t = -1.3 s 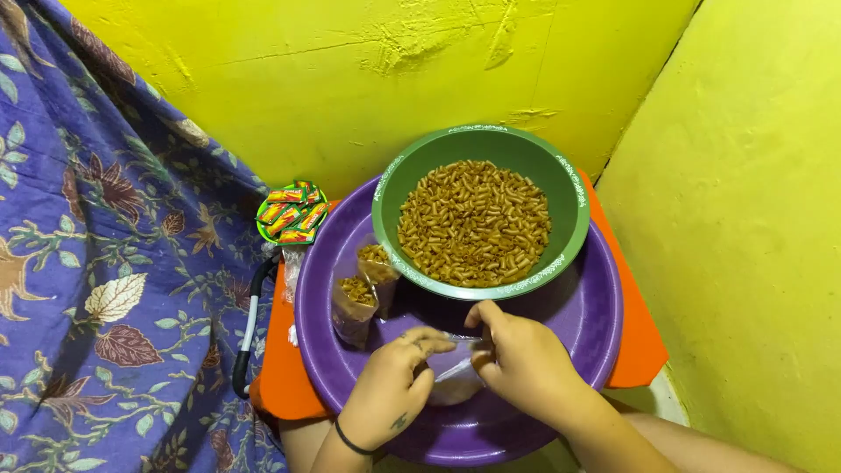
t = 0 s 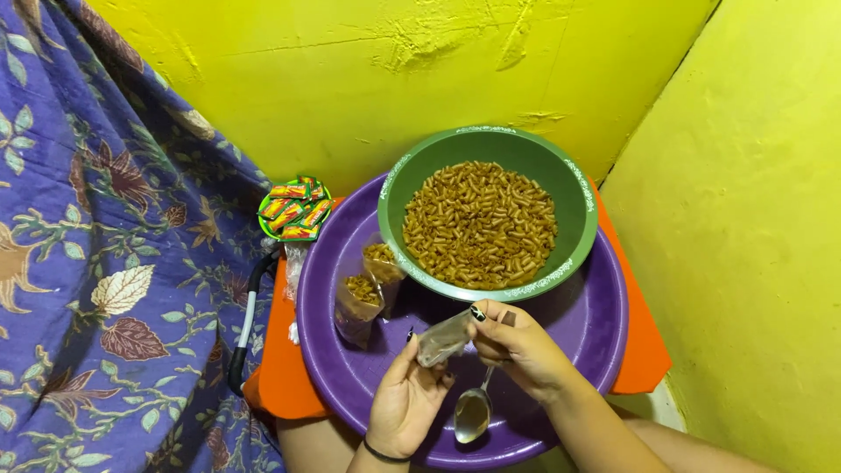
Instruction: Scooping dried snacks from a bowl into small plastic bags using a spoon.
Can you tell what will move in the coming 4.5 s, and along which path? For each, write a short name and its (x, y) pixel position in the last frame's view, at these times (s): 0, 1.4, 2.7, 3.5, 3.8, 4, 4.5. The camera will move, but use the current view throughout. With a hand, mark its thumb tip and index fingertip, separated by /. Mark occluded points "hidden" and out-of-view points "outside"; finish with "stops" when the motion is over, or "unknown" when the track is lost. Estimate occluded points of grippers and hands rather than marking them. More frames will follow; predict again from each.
small clear plastic snack bag: (444, 343) (450, 362) (463, 363) (456, 368) stops
metal spoon: (488, 376) (534, 346) (508, 260) (504, 282) (504, 330) (506, 358) (490, 374)
left hand: (411, 345)/(430, 338) (427, 354)/(441, 343) (461, 392)/(445, 330) (468, 405)/(430, 343) (463, 406)/(437, 336) (454, 392)/(444, 343) (455, 397)/(448, 347)
right hand: (477, 324)/(474, 331) (473, 369)/(458, 358) (513, 244)/(522, 260) (553, 264)/(528, 283) (582, 313)/(552, 335) (569, 355)/(547, 369) (522, 416)/(500, 384)

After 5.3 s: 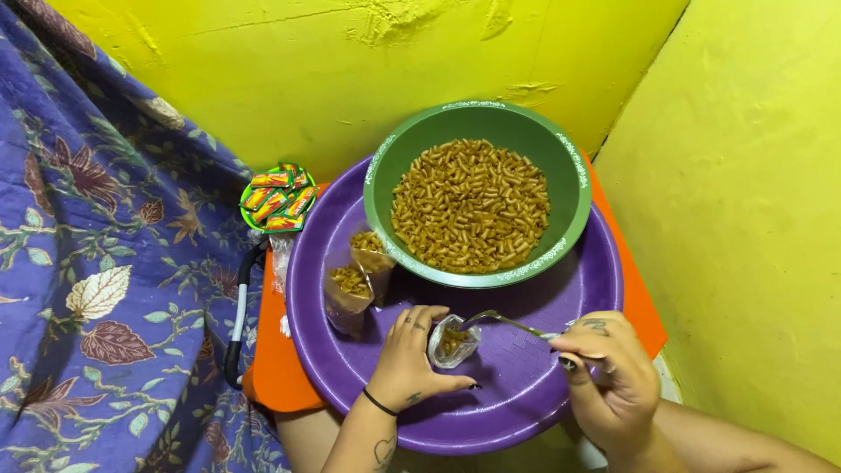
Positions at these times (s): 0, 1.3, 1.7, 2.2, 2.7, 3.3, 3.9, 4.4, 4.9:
metal spoon: (528, 330) (542, 326) (555, 323) (529, 296) (515, 210) (469, 218) (490, 238) (525, 318) (510, 331)
left hand: (470, 385)/(448, 314) (439, 371)/(450, 357) (428, 345)/(446, 320) (475, 382)/(426, 290) (455, 368)/(442, 308) (455, 367)/(441, 310) (452, 373)/(440, 313) (459, 369)/(442, 316) (453, 371)/(442, 320)
right hand: (554, 360)/(555, 345) (473, 353)/(461, 330) (481, 349)/(462, 322) (556, 275)/(517, 285) (530, 195)/(534, 199) (477, 209)/(473, 216) (527, 216)/(513, 231) (563, 303)/(550, 317) (544, 353)/(523, 337)

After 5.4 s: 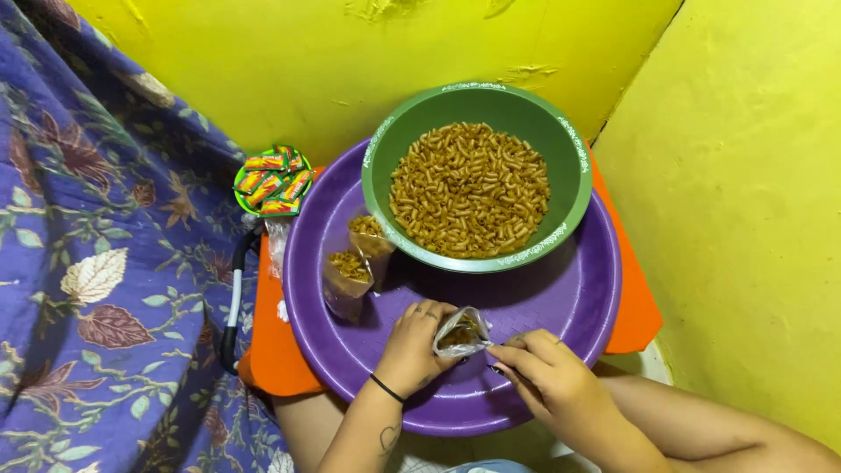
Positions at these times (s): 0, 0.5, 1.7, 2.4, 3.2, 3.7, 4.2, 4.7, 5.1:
right hand: (504, 372)/(491, 350) (515, 377)/(500, 357) (506, 365)/(487, 345) (506, 361)/(486, 345) (507, 366)/(486, 346) (507, 363)/(483, 344) (510, 353)/(492, 338) (511, 355)/(494, 340) (498, 358)/(486, 343)

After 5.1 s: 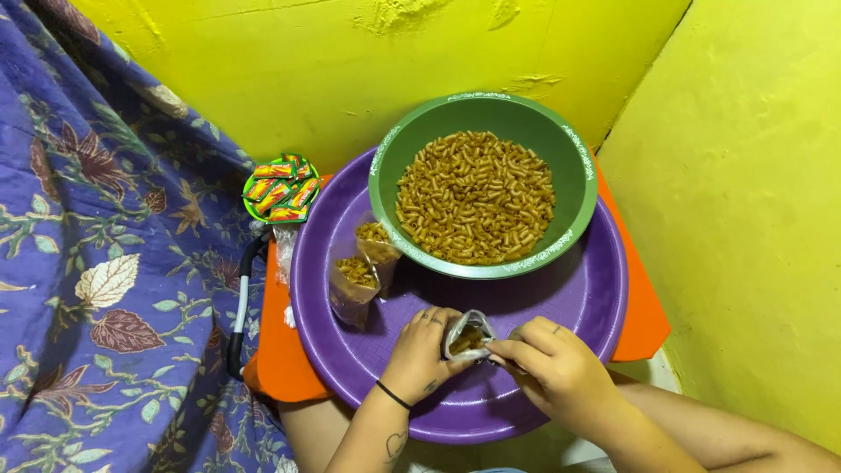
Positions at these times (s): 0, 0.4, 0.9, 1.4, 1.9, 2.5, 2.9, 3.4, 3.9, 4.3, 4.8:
small clear plastic snack bag: (468, 336) (461, 335) (460, 330) (455, 333) (453, 334) (456, 338) (459, 340) (456, 338) (458, 338) (449, 336) (449, 336)
metal spoon: (485, 343) (481, 334) (504, 295) (494, 196) (471, 203) (493, 208) (530, 263) (525, 323) (482, 324) (566, 316) (554, 320)
left hand: (471, 362)/(459, 320) (466, 366)/(453, 312) (460, 361)/(446, 309) (452, 343)/(452, 336) (436, 347)/(460, 315) (432, 332)/(432, 309) (455, 350)/(434, 310) (437, 331)/(440, 311) (438, 331)/(439, 309) (451, 385)/(428, 380) (447, 408)/(446, 404)
right hand: (502, 363)/(490, 347) (500, 356)/(482, 339) (534, 314)/(526, 298) (515, 194)/(513, 183) (492, 194)/(489, 189) (526, 191)/(526, 188) (579, 244)/(569, 245) (558, 316)/(548, 315) (495, 341)/(485, 322) (607, 329)/(602, 311) (595, 327)/(588, 311)

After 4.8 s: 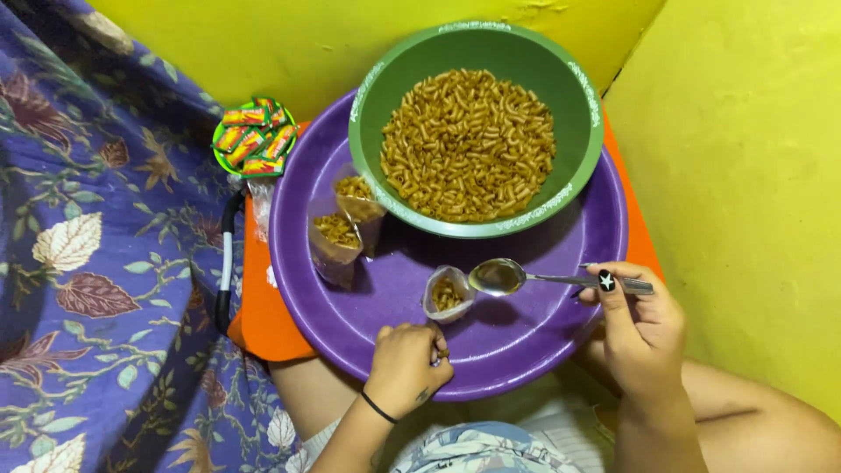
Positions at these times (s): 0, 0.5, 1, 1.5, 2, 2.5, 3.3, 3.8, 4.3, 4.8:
metal spoon: (559, 279) (560, 274) (521, 285) (498, 286) (492, 287) (487, 289) (496, 279) (537, 276) (561, 282) (564, 300)
left hand: (442, 364)/(441, 360) (456, 306)/(450, 294) (442, 289)/(448, 277) (429, 300)/(452, 266) (431, 307)/(455, 270) (430, 305)/(453, 266) (444, 312)/(438, 272) (438, 290)/(428, 292) (430, 296)/(428, 294) (409, 291)/(413, 283)
right hand: (603, 288)/(596, 269) (607, 284)/(601, 266) (547, 308)/(538, 302) (523, 300)/(519, 299) (513, 297)/(508, 295) (507, 301)/(502, 301) (511, 289)/(507, 288) (598, 302)/(560, 310) (459, 285)/(470, 266) (467, 283)/(461, 285)

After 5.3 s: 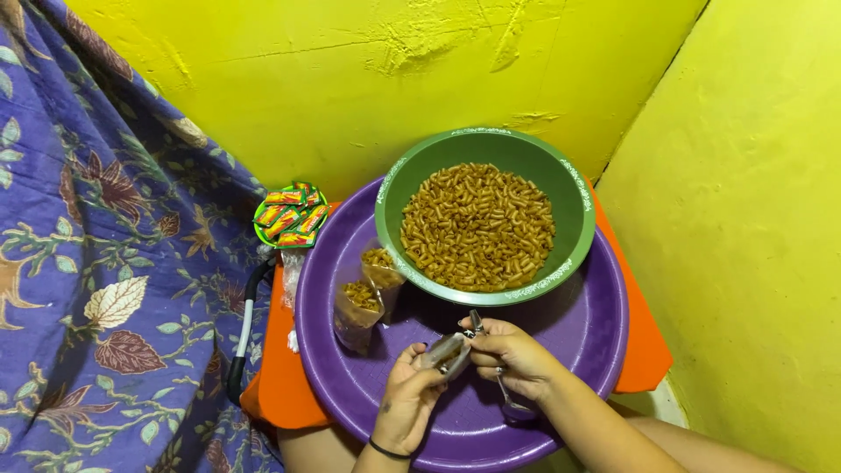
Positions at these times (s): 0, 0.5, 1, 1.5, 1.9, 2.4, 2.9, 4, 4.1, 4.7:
small clear plastic snack bag: (445, 355) (441, 355) (444, 360) (433, 339) (438, 350) (440, 350) (444, 346) (443, 352) (441, 350) (435, 347)
metal spoon: (498, 372) (484, 356) (486, 346) (489, 336) (530, 353) (527, 345) (533, 337) (482, 334) (478, 350) (481, 356)
left hand: (438, 378)/(428, 347) (411, 354)/(409, 349) (404, 354)/(408, 347) (398, 329)/(434, 316) (411, 331)/(436, 327) (413, 331)/(439, 327) (414, 328)/(443, 324) (419, 330)/(448, 325) stops
right hand: (473, 343)/(464, 326) (461, 346)/(459, 346) (458, 347)/(457, 354) (459, 341)/(454, 337) (461, 361)/(446, 345) (461, 359)/(447, 343) (466, 346)/(460, 335) (505, 314)/(484, 334) (480, 334)/(466, 339) (477, 369)/(474, 354)

